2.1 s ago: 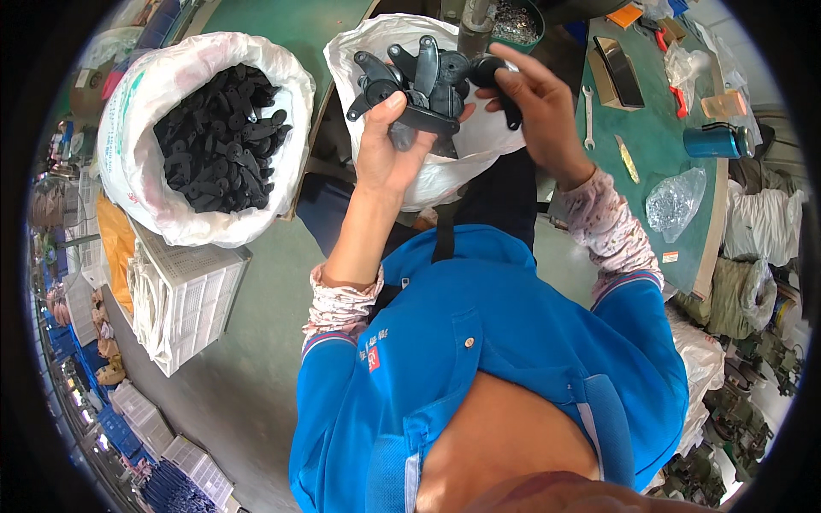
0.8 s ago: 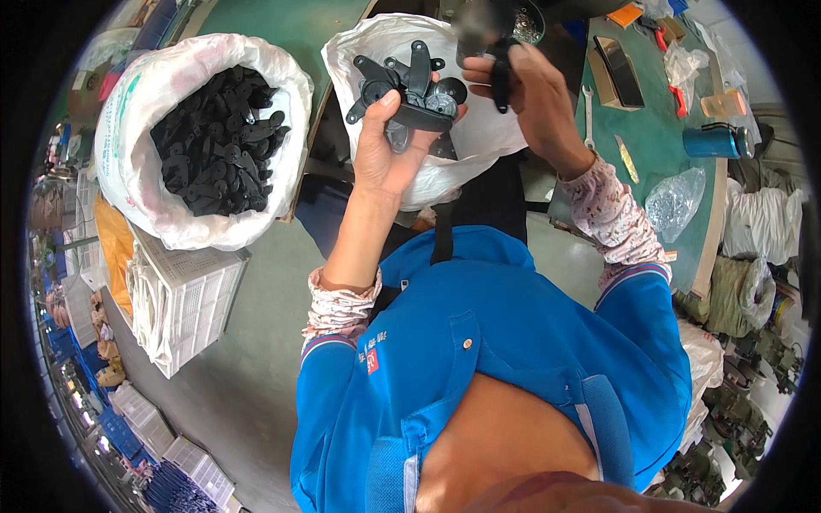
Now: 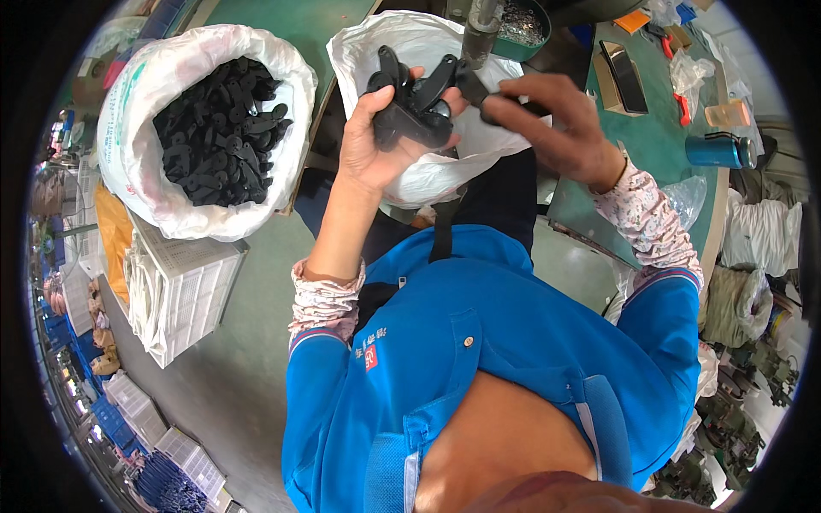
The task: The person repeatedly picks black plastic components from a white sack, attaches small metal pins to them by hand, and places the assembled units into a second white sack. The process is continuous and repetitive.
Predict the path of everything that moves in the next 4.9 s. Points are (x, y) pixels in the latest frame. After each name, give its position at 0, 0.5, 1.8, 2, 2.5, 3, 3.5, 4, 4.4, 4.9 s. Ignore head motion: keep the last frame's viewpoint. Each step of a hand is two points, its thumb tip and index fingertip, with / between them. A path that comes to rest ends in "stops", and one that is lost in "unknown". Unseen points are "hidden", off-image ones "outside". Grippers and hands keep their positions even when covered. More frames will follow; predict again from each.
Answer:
bunch of black plastic components: (413, 103) (416, 96) (419, 106) (412, 102) (412, 94) (415, 88) (431, 97) (431, 113) (446, 127) (433, 111)
black plastic hinged component: (490, 103) outside hidden hidden hidden hidden hidden hidden hidden hidden
black plastic hinged component: hidden hidden hidden hidden (480, 98) outside hidden hidden hidden hidden
black plastic hinged component: hidden hidden hidden hidden hidden hidden hidden hidden (497, 127) (517, 22)
left hand: (383, 89)/(419, 73) (397, 89)/(419, 66) (416, 104)/(436, 88) (400, 94)/(419, 75) (410, 92)/(418, 68) (410, 89)/(420, 72) (430, 90)/(460, 89) (424, 96)/(451, 89) (431, 104)/(479, 112) (425, 94)/(443, 90)
right hand: (518, 119)/(492, 103) outside (471, 124)/(455, 109) (476, 128)/(461, 108) (491, 98)/(487, 91) outside (482, 108)/(466, 85) (517, 97)/(503, 81) (504, 127)/(484, 103) (535, 24)/(526, 2)

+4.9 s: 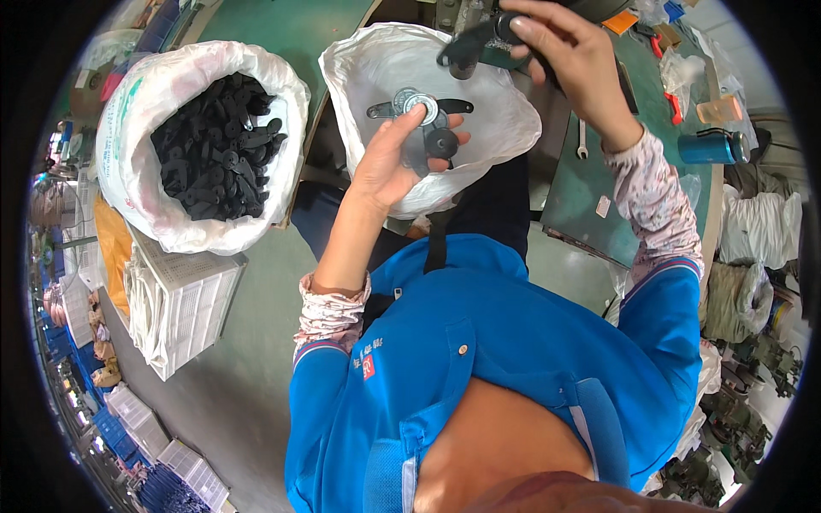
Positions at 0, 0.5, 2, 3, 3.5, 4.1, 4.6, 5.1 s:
bunch of black plastic components: (423, 122) (418, 117) (443, 119) (430, 98) (418, 100) (448, 117) (413, 140) (276, 138)
black plastic hinged component: (503, 31) (473, 6) hidden hidden hidden hidden hidden hidden
black plastic hinged component: hidden hidden hidden hidden (479, 101) (499, 38) (470, 4) outside
left hand: (415, 105)/(433, 101) (431, 120)/(441, 100) (473, 125)/(467, 113) (431, 95)/(443, 75) (427, 100)/(427, 74) (443, 114)/(447, 96) (410, 116)/(426, 125) (301, 135)/(299, 126)
right hand: (520, 32)/(511, 9) outside (470, 115)/(456, 89) (459, 125)/(461, 114) (484, 94)/(463, 83) (517, 38)/(507, 24) outside (520, 16)/(507, 20)

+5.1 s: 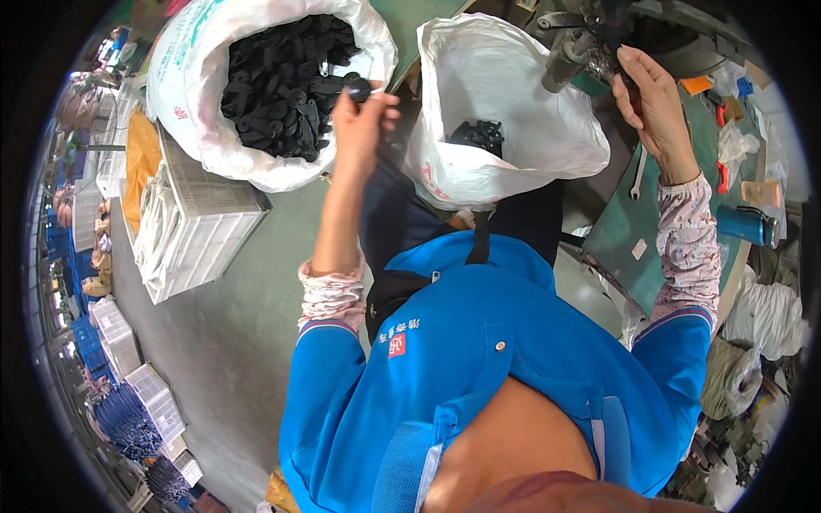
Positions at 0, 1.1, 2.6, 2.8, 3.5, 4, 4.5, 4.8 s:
left hand: (381, 94)/(380, 85) (318, 110)/(325, 76) (323, 110)/(322, 82) (328, 106)/(330, 77) (325, 110)/(329, 77) (351, 108)/(350, 80) (354, 113)/(349, 85) (349, 116)/(344, 85)
right hand: (625, 54)/(610, 52) (674, 266)/(686, 260) (689, 249)/(693, 252) (691, 254)/(694, 256) (695, 254)/(686, 255) (790, 285)/(785, 279) unknown

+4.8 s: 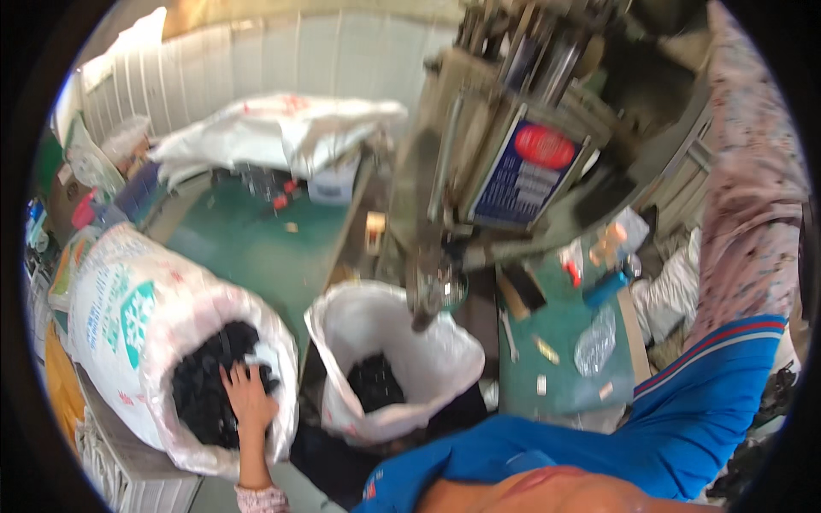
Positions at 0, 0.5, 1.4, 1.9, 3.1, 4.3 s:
left hand: (265, 396)/(252, 368) (260, 397)/(251, 367) (285, 341)/(257, 328) (246, 348)/(239, 340) (238, 409)/(234, 359) (247, 390)/(241, 364)
right hand: outside (526, 323)/(533, 311) (394, 408)/(388, 387) (287, 331)/(273, 325) (586, 376)/(588, 372) (481, 390)/(475, 381)

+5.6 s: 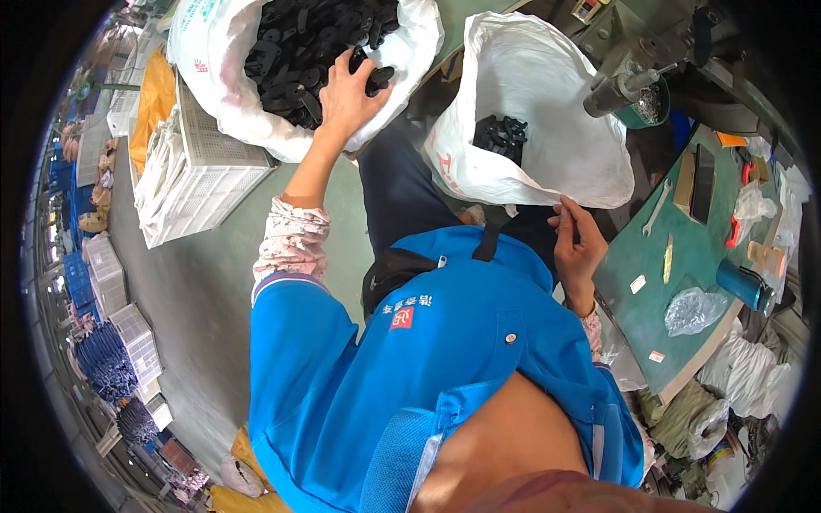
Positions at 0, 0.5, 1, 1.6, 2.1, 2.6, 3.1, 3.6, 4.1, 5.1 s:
bunch of black plastic components: (364, 71) (328, 62) (387, 61) (523, 125) (542, 137) (535, 124) (545, 120) (549, 164) (568, 241) (565, 133)
black plastic hinged component: hidden hidden hidden hidden (607, 144) (671, 84) (657, 94) (655, 138) (605, 155) (651, 85)
left hand: (387, 88)/(373, 66) (329, 54)/(313, 48) (380, 65)/(383, 44) (522, 117)/(533, 99) (532, 136)/(537, 110) (523, 117)/(531, 98) (540, 117)/(549, 95) (549, 150)/(567, 138) (563, 225)/(602, 216) (562, 132)/(571, 98)
right hand: (564, 212)/(563, 198) (571, 218)/(570, 203) (553, 183)/(550, 165) (583, 140)/(577, 115) (620, 145)/(601, 122) (697, 69)/(685, 54) (660, 99)/(638, 93) (659, 142)/(652, 119) (614, 161)/(590, 133) (586, 157)/(593, 125)

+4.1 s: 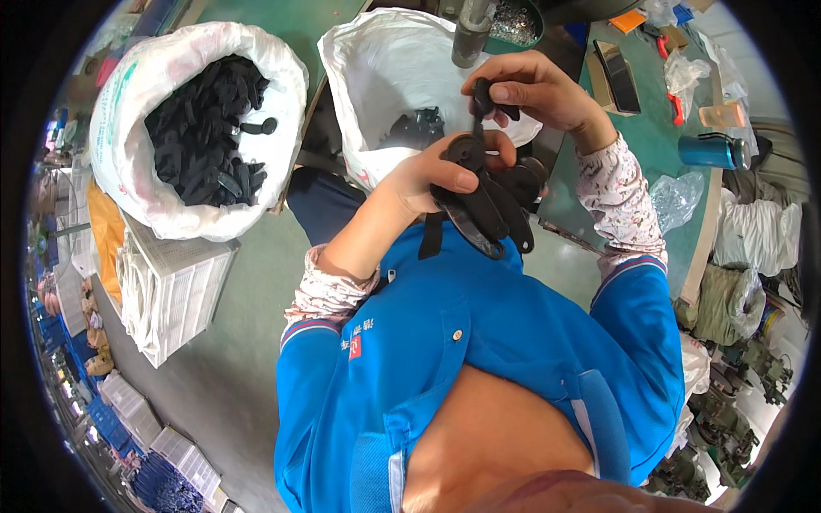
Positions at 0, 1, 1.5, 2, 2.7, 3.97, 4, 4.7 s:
bunch of black plastic components: (485, 195) (443, 99) (439, 100) (433, 90) (432, 99) (427, 104) (427, 104) (434, 108)
black plastic hinged component: (485, 97) (500, 9) hidden hidden hidden hidden hidden hidden
left hand: (468, 183)/(511, 154) (435, 99)/(436, 64) (389, 86)/(425, 73) (424, 105)/(442, 85) (421, 80)/(449, 75) (436, 98)/(441, 83) (435, 99)/(440, 83) (437, 92)/(448, 90)
right hand: (493, 97)/(460, 85) (472, 109)/(468, 77) (493, 96)/(478, 79) (462, 115)/(445, 87) (467, 145)/(448, 132) outside outside (536, 57)/(499, 52)

